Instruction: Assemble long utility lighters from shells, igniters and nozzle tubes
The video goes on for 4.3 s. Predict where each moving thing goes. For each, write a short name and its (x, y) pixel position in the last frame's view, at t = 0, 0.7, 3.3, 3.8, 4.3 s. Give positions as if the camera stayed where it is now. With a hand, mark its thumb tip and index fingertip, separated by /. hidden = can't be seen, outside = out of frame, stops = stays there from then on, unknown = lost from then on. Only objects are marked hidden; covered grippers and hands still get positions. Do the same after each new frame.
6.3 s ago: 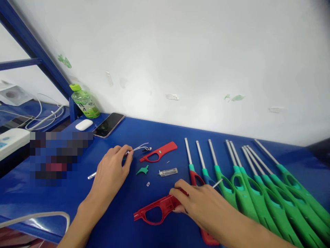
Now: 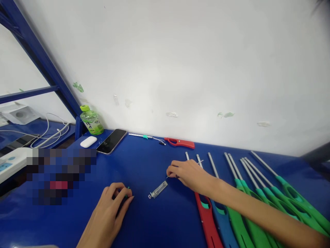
green trigger: (128, 189) (128, 194) (128, 197) stops
clear gas tank: (159, 189) (158, 192) (139, 199) stops
red shell half with inner ribs: (208, 219) (208, 219) hidden outside hidden
small screwdriver: (197, 165) (194, 167) hidden hidden (219, 228)
left hand: (132, 198)/(133, 196) (137, 203)/(141, 189) unknown
right hand: (176, 172)/(170, 175) (171, 185)/(163, 187) unknown

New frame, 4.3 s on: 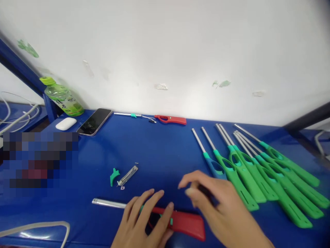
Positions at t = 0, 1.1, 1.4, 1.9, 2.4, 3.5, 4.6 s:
small screwdriver: (205, 192) (203, 190) (202, 190) (202, 186) (200, 187) (205, 186) (216, 190)

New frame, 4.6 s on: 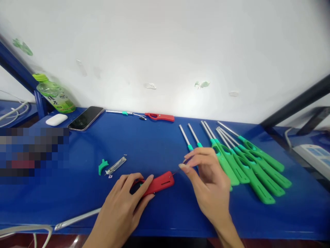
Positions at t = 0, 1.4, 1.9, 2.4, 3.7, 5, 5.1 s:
small screwdriver: (188, 167) (177, 165) (179, 158) (176, 158) hidden hidden hidden
right hand: (185, 165)/(185, 165) (180, 165)/(176, 166) (179, 161)/(167, 159) (180, 162)/(175, 168) (173, 168)/(167, 175) (175, 163)/(172, 167) (173, 162)/(171, 165)

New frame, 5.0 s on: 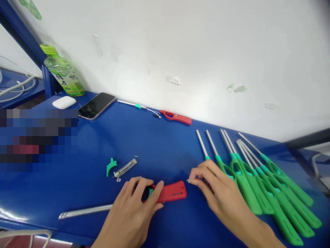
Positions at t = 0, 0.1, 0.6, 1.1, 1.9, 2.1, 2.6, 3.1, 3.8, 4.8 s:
red shell half with inner ribs: (161, 193) (161, 193) (161, 194) (160, 195) (183, 201) (180, 197) (172, 199) (171, 200) (172, 201) (177, 198)
red shell cover half: hidden hidden hidden hidden hidden hidden hidden hidden (174, 187) (182, 166)
metal nozzle tube with wires: hidden hidden hidden hidden hidden hidden hidden hidden (133, 203) (126, 199)
small screwdriver: hidden hidden hidden (158, 159) (191, 175) (201, 180) (230, 194) (211, 194) (223, 190) (230, 189)
tiny screw: (188, 180) (187, 179) (139, 163) stops
left hand: (157, 198)/(164, 183) (157, 198)/(163, 183) (157, 200)/(163, 182) (159, 200)/(162, 181) (153, 218)/(149, 215) (148, 209)/(150, 197) (133, 204)/(141, 194) (136, 205)/(143, 197) (137, 203)/(142, 197) (149, 201)/(157, 196)
right hand: (194, 178)/(190, 181) (193, 176)/(189, 179) (140, 160)/(140, 162) (144, 159)/(149, 163) (200, 205)/(190, 188) (201, 197)/(188, 185) (178, 219)/(174, 184) (163, 213)/(161, 193) (176, 208)/(170, 183) (191, 197)/(178, 189)

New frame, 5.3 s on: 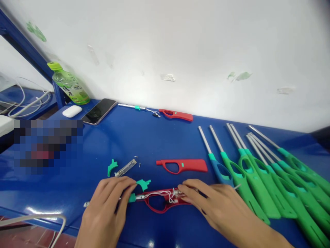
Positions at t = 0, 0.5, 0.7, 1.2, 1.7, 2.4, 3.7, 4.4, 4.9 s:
red shell half with inner ribs: (173, 198) (177, 203) (177, 203) (177, 204) (168, 200) (173, 202) (178, 201) (173, 203) (188, 143)
metal nozzle tube with wires: (131, 198) (131, 198) (131, 198) (131, 198) (131, 198) (131, 199) (122, 208) (121, 113) (129, 114)
clear gas tank: (181, 193) (183, 191) (184, 192) (184, 196) (177, 208) (157, 175) stops
small screwdriver: (233, 189) (235, 188) hidden hidden hidden hidden hidden (246, 209) hidden
left hand: (131, 190)/(136, 185) (163, 195)/(173, 192) (159, 195)/(170, 193) (169, 202)/(176, 196) (150, 206)/(160, 213) (137, 208)/(145, 194) (145, 203)/(155, 199) (142, 112)/(140, 106) (141, 117)/(141, 110)
right hand: (192, 194)/(179, 189) (202, 192)/(182, 186) (206, 190)/(185, 185) (198, 198)/(184, 191) (188, 211)/(176, 202) (179, 207)/(176, 187) (188, 203)/(179, 190) (190, 212)/(181, 191) (200, 146)/(197, 140)

